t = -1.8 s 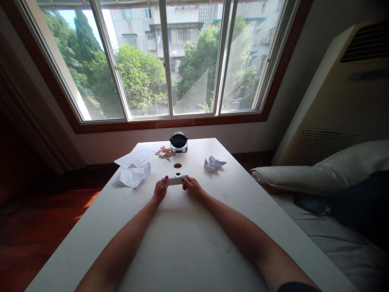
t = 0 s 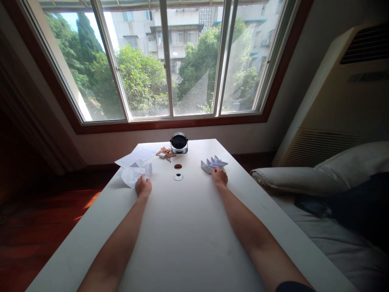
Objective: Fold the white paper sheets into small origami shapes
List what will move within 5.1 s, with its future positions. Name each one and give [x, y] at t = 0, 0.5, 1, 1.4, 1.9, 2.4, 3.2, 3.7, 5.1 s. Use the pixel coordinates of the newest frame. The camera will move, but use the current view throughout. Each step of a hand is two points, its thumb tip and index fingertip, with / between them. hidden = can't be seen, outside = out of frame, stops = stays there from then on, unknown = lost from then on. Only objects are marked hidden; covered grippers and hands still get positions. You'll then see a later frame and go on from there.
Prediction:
creased white paper sheet: [136, 175] [166, 177] [169, 180] [170, 182] [172, 185] [173, 186] stops
left hand: [147, 179]/[145, 175] [177, 186]/[180, 185] [174, 188]/[174, 186] [172, 187]/[171, 181] [174, 188]/[173, 181] [171, 186]/[168, 182] [165, 183]/[163, 179] [163, 181]/[162, 179] [165, 181]/[166, 180]
right hand: [213, 168]/[213, 173] [199, 171]/[198, 171] [182, 185]/[180, 184] [183, 189]/[182, 187] [181, 194]/[179, 183] [181, 193]/[180, 185] [185, 185]/[185, 180] [184, 184]/[182, 182] [185, 185]/[182, 182]

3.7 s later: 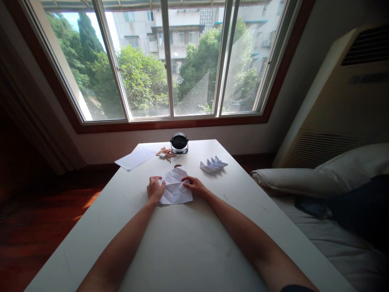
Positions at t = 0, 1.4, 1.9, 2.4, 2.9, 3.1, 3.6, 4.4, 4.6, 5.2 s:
left hand: [163, 181]/[162, 179] [165, 181]/[166, 181] [167, 182]/[168, 183] stops

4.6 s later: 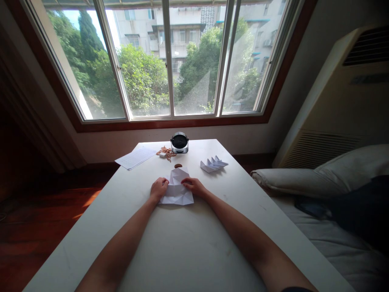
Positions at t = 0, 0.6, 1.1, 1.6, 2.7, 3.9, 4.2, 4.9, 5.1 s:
right hand: [184, 185]/[182, 184] [184, 185]/[182, 184] [184, 185]/[182, 184] [184, 185]/[182, 184] [184, 185]/[182, 184] [187, 179]/[185, 179] [188, 177]/[187, 177] [191, 175]/[189, 174] [190, 176]/[188, 173]

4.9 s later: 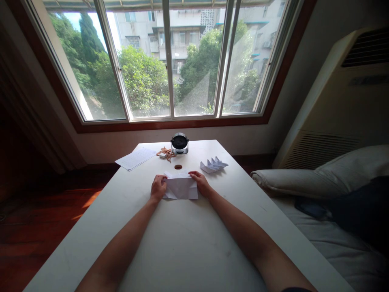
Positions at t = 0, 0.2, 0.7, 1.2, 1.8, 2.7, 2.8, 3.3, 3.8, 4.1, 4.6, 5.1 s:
right hand: [191, 175]/[189, 174] [190, 176]/[189, 173] [190, 177]/[189, 173] [188, 179]/[187, 176] [186, 183]/[185, 178] [186, 183]/[184, 178] [186, 183]/[184, 179] [185, 185]/[183, 180] stops

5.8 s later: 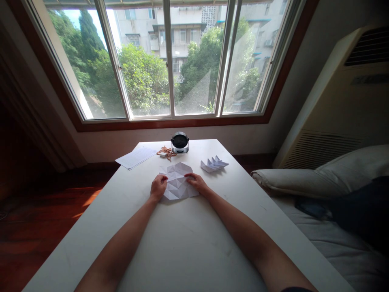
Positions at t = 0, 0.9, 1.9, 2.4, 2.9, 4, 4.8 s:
left hand: [166, 181]/[168, 179] [166, 181]/[169, 179] [167, 183]/[171, 180] [167, 183]/[171, 180] [166, 180]/[166, 176] [167, 177]/[167, 177] [166, 176]/[162, 172]
right hand: [187, 180]/[185, 177] [188, 179]/[186, 177] [187, 182]/[184, 179] [187, 182]/[184, 179] [188, 180]/[186, 174] [192, 176]/[192, 175] [193, 173]/[193, 174]

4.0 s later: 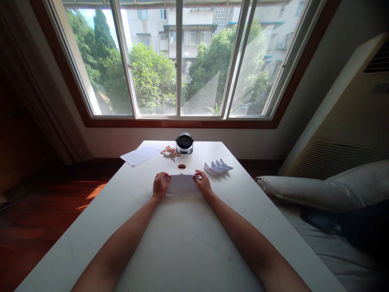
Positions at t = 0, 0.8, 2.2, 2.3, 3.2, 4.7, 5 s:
creased white paper sheet: [182, 183] [182, 182] [181, 173] [181, 174] [179, 176] [179, 182] [180, 183]
right hand: [195, 177]/[195, 177] [197, 175]/[197, 176] [195, 176]/[192, 175] [194, 177]/[191, 176] [192, 178]/[187, 177] [189, 182]/[188, 183] [190, 181]/[188, 182]

